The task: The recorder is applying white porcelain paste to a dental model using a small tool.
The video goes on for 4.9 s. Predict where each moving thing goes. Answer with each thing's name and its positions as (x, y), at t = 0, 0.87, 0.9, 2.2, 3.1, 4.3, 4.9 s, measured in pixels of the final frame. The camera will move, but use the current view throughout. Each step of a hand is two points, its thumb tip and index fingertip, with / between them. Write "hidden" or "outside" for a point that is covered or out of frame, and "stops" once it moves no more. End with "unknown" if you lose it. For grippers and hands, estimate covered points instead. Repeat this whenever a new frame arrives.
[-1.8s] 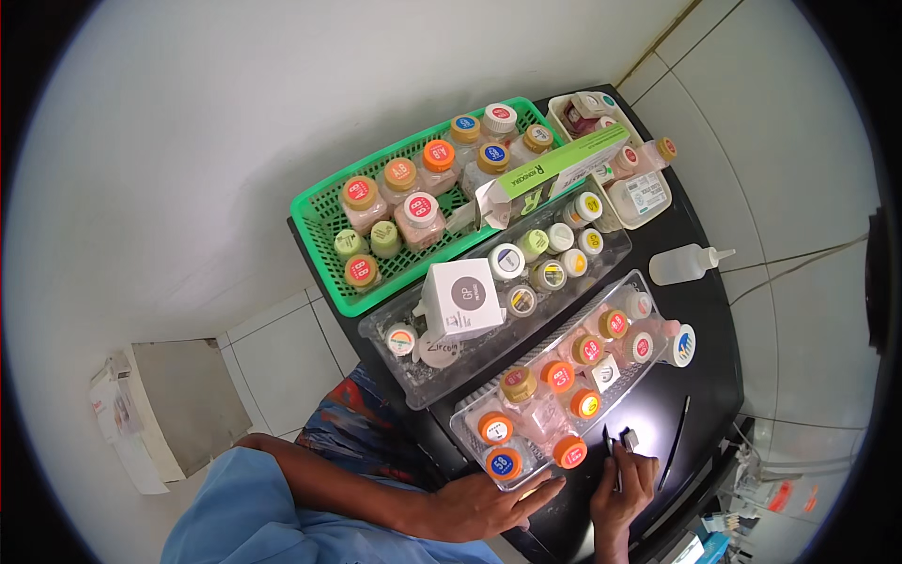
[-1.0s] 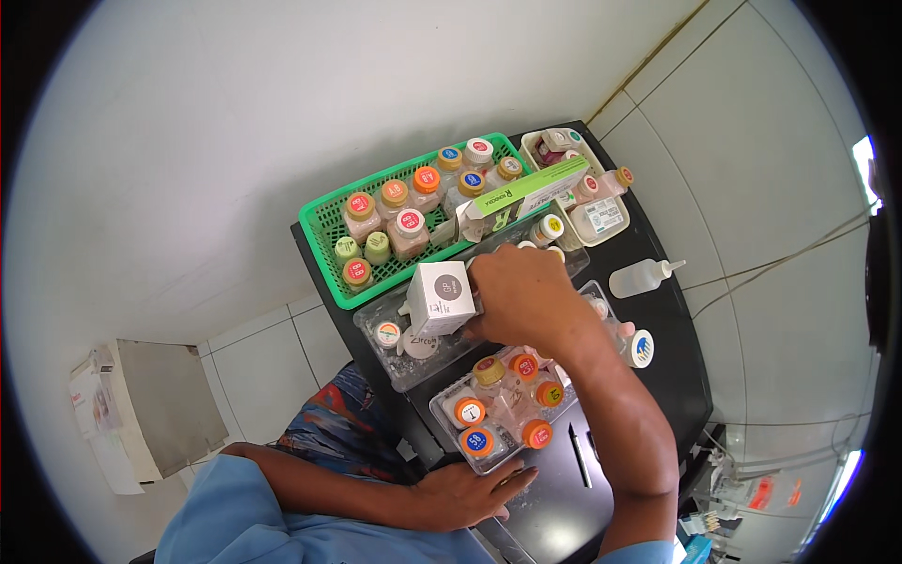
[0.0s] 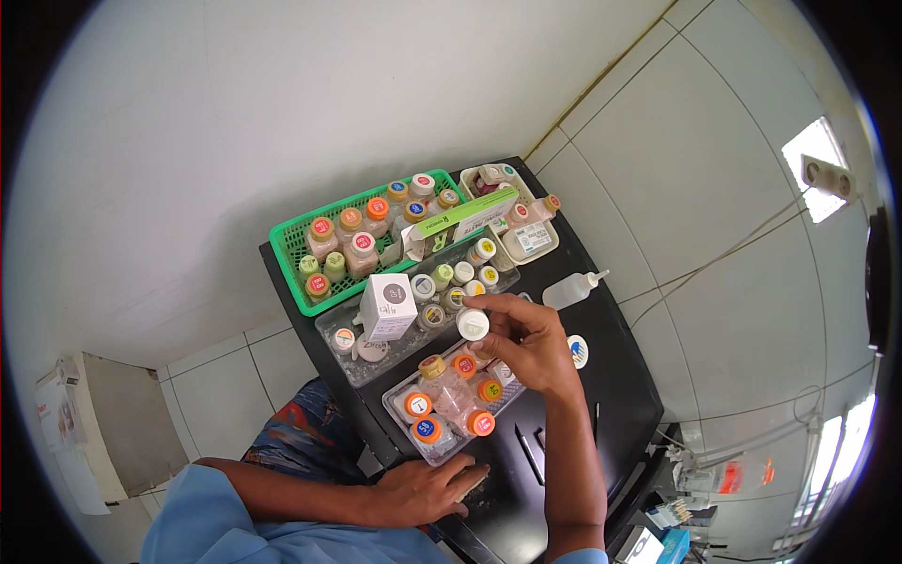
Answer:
small white-lidded jar: (472, 324) (500, 306) (500, 306) (573, 271) (508, 273) hidden hidden
small jar with yellow and dark label: (454, 299) (454, 299) (454, 299) (454, 299) (454, 299) (458, 296) (487, 266)
right hand: (471, 345)/(465, 299) (468, 309)/(514, 294) (469, 309)/(514, 294) (551, 279)/(578, 239) (503, 286)/(516, 263) (464, 307)/(471, 287) (493, 270)/(501, 267)

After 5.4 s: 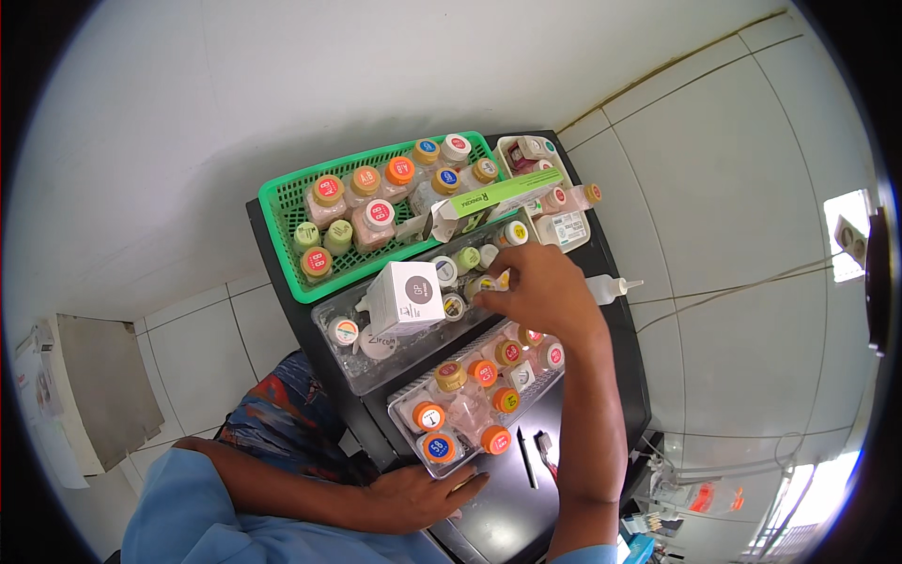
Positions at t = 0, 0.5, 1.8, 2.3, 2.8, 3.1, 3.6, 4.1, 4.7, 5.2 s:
yellow dental model: hidden hidden hidden hidden hidden hidden (467, 491) (451, 498) (396, 490) (395, 476)
metal carving knife: (526, 457) (526, 457) (526, 457) (526, 457) (526, 457) (526, 457) (526, 457) (526, 457) (521, 438) (639, 474)
left hand: (456, 516)/(484, 480) (458, 516)/(485, 480) (453, 515)/(481, 478) (454, 513)/(481, 477) (446, 511)/(475, 473) (449, 508)/(476, 471) (462, 514)/(488, 477) (444, 531)/(477, 484) (412, 534)/(416, 464) (410, 514)/(431, 457)
right hand: (481, 299)/(495, 280) (500, 289)/(509, 264) (520, 304)/(514, 264) (504, 295)/(516, 266) (492, 291)/(507, 273) (500, 293)/(518, 274) (590, 458)/(592, 449) (559, 462)/(568, 453) (523, 450)/(532, 445) (621, 475)/(633, 466)

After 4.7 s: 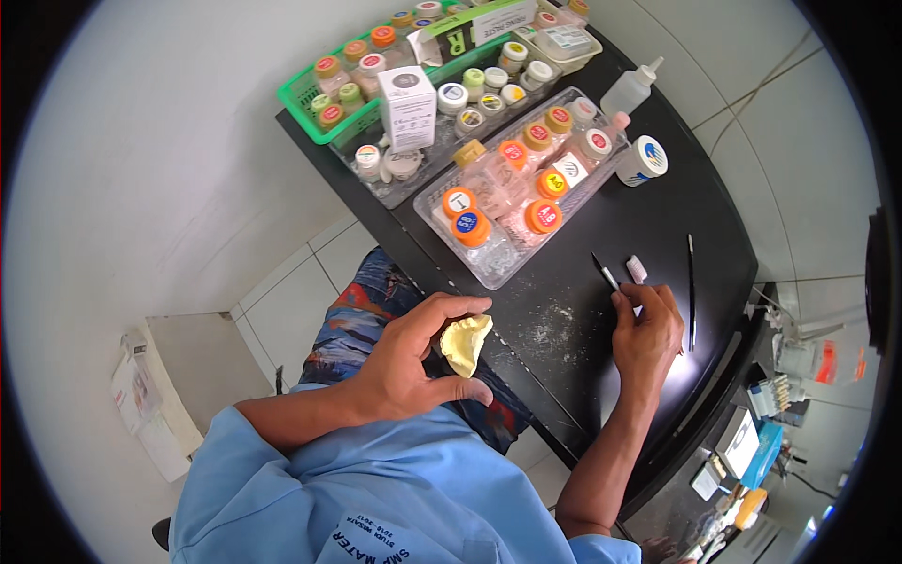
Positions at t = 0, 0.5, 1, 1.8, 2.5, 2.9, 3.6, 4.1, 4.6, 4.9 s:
yellow dental model: (465, 343) (464, 329) (468, 336) (473, 338) (482, 335) (485, 332) stops
metal carving knife: (610, 279) (719, 191) (525, 354) (517, 349) (506, 340) (506, 339) (502, 342) (506, 338) stops
left hand: (490, 401)/(484, 309) (489, 380)/(499, 297) (497, 383)/(503, 307) (485, 375)/(500, 302) (483, 369)/(505, 301) (484, 369)/(508, 305) (485, 367)/(506, 301) (487, 366)/(508, 301) (487, 365)/(503, 297) (489, 366)/(491, 299)
right hand: (618, 297)/(626, 290) (703, 215)/(716, 203) (536, 367)/(526, 337) (529, 357)/(516, 337) (528, 352)/(508, 325) (535, 359)/(511, 331) (531, 352)/(507, 334) (534, 351)/(510, 332) stops

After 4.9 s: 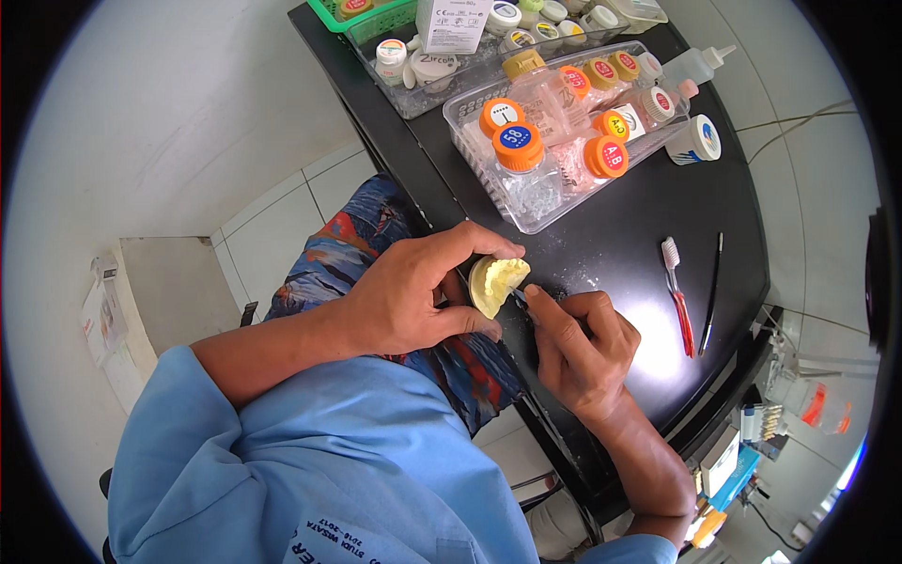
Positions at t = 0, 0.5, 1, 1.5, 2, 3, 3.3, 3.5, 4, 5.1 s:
metal carving knife: (524, 298) (520, 294) (547, 309) (547, 308) (549, 308) stops

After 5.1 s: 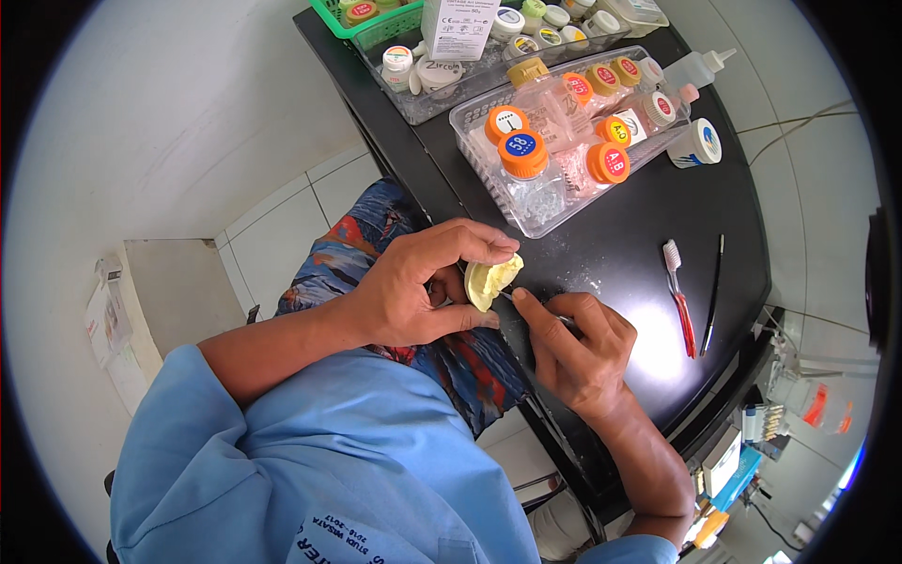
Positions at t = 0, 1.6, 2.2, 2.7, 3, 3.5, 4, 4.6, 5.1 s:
yellow dental model: (490, 281) (493, 280) (476, 287) (468, 291) stops
metal carving knife: (554, 316) (550, 311) (542, 305) (539, 315) (515, 318) (509, 321) stops
left hand: (486, 322)/(509, 260) (477, 316)/(519, 256) (481, 337)/(511, 258) (487, 346)/(517, 267) (489, 339)/(514, 265) (494, 334)/(513, 273) (491, 332)/(509, 277) stops
right hand: (543, 322)/(523, 292) (540, 328)/(520, 291) (553, 319)/(547, 284) (548, 333)/(547, 302) (530, 339)/(531, 318) (524, 340)/(526, 323) (521, 342)/(523, 325) (522, 342)/(524, 317) (529, 339)/(524, 320)

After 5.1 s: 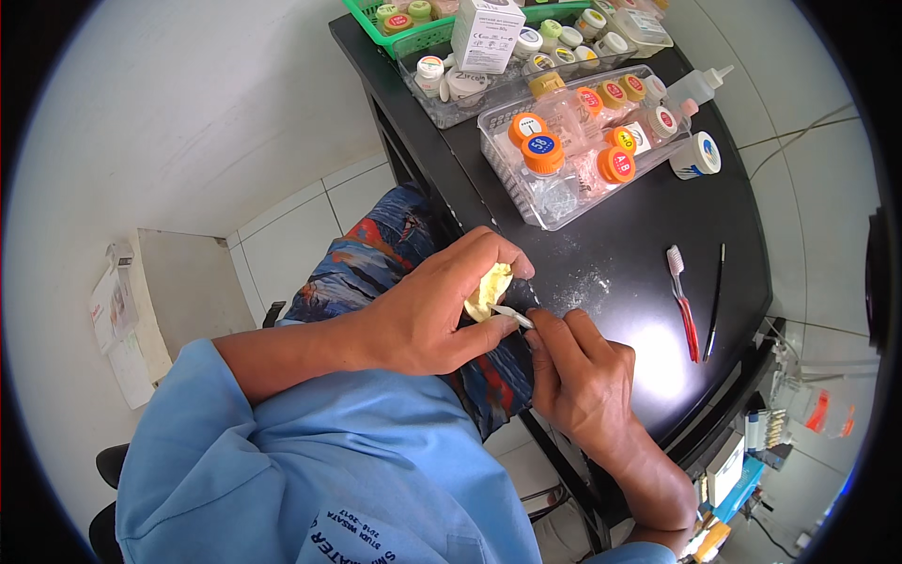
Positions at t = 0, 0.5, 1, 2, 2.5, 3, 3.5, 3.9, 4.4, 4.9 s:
left hand: (503, 324)/(522, 275) (502, 323)/(520, 278) (503, 322)/(518, 281) (504, 317)/(516, 278) (502, 320)/(514, 281) (505, 319)/(517, 282) (505, 315)/(515, 284) (507, 316)/(515, 285) (507, 318)/(512, 285) (513, 319)/(532, 259)

